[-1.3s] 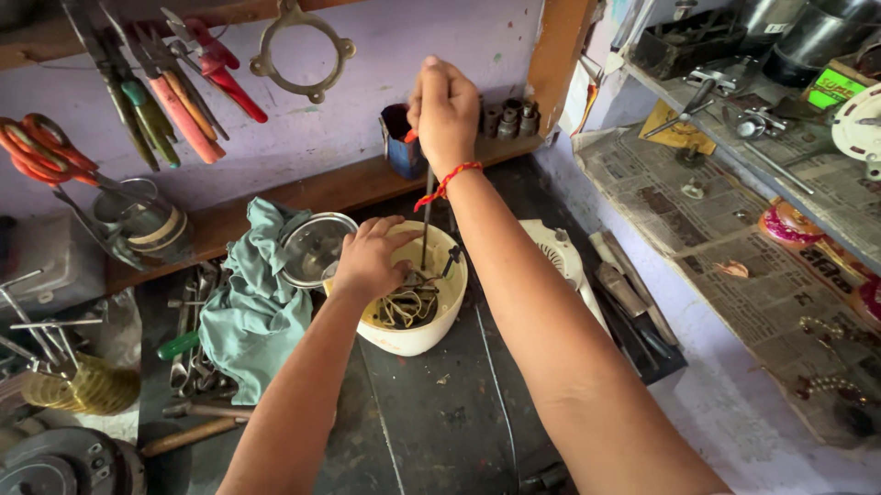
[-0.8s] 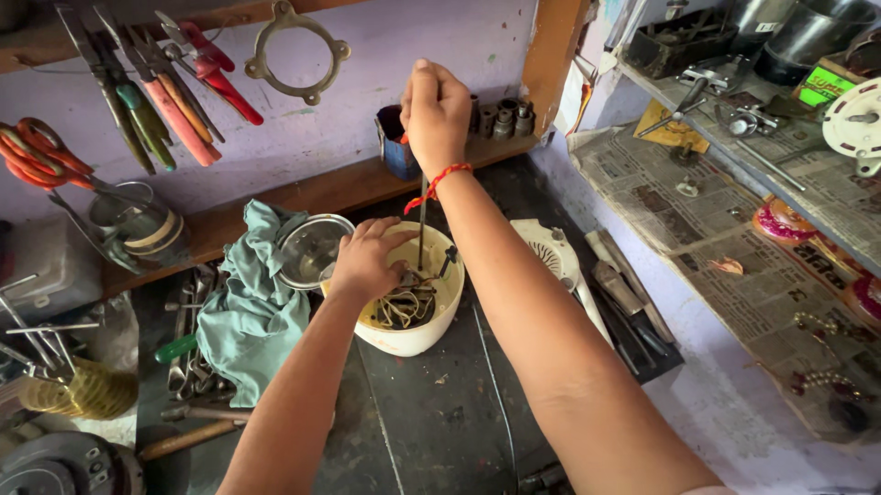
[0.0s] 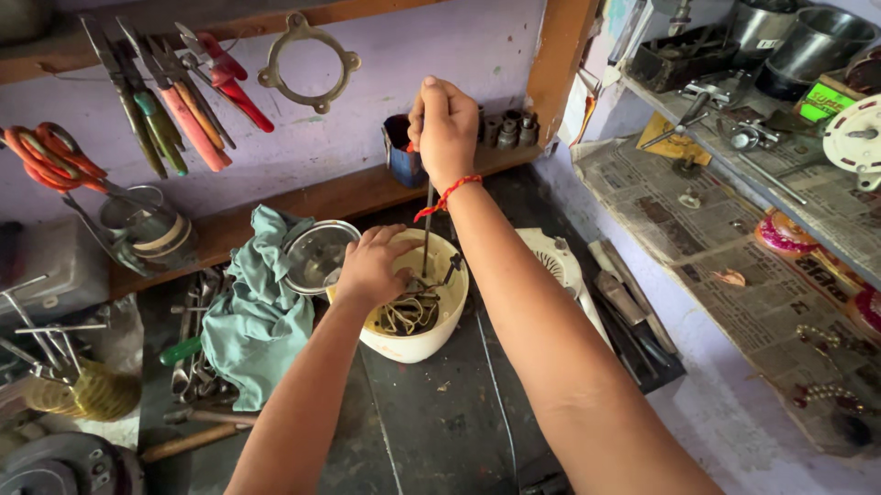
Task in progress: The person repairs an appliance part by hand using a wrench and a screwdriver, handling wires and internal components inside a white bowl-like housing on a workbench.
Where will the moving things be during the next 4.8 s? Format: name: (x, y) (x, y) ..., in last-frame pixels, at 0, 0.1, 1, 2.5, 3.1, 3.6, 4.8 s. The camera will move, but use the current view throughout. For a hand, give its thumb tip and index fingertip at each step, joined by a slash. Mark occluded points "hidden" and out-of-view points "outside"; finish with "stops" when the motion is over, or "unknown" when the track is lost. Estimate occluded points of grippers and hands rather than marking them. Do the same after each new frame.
long screwdriver with blue and red handle: (429, 195) (430, 195) (444, 202) (446, 191) (405, 205) (384, 210) (364, 221)
left hand: (406, 278)/(419, 243) (406, 278)/(419, 243) (406, 277)/(416, 240) (367, 240)/(371, 229) (383, 250)/(390, 241) (377, 268)/(378, 258) (369, 263)/(365, 257)
right hand: (430, 78)/(423, 115) (427, 83)/(420, 120) (473, 79)/(457, 111) (472, 102)/(459, 137) (411, 113)/(409, 135) (342, 146)/(372, 146) (321, 149)/(345, 153)

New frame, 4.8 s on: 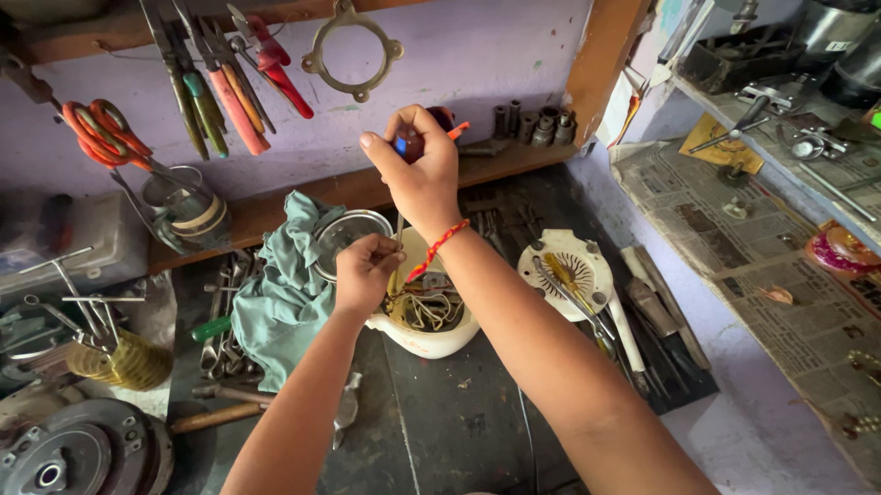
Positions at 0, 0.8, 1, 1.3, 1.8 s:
right hand: (365, 137)/(389, 143) (390, 102)/(383, 138) (391, 94)/(380, 131) (387, 101)/(382, 137) (383, 122)/(377, 163)

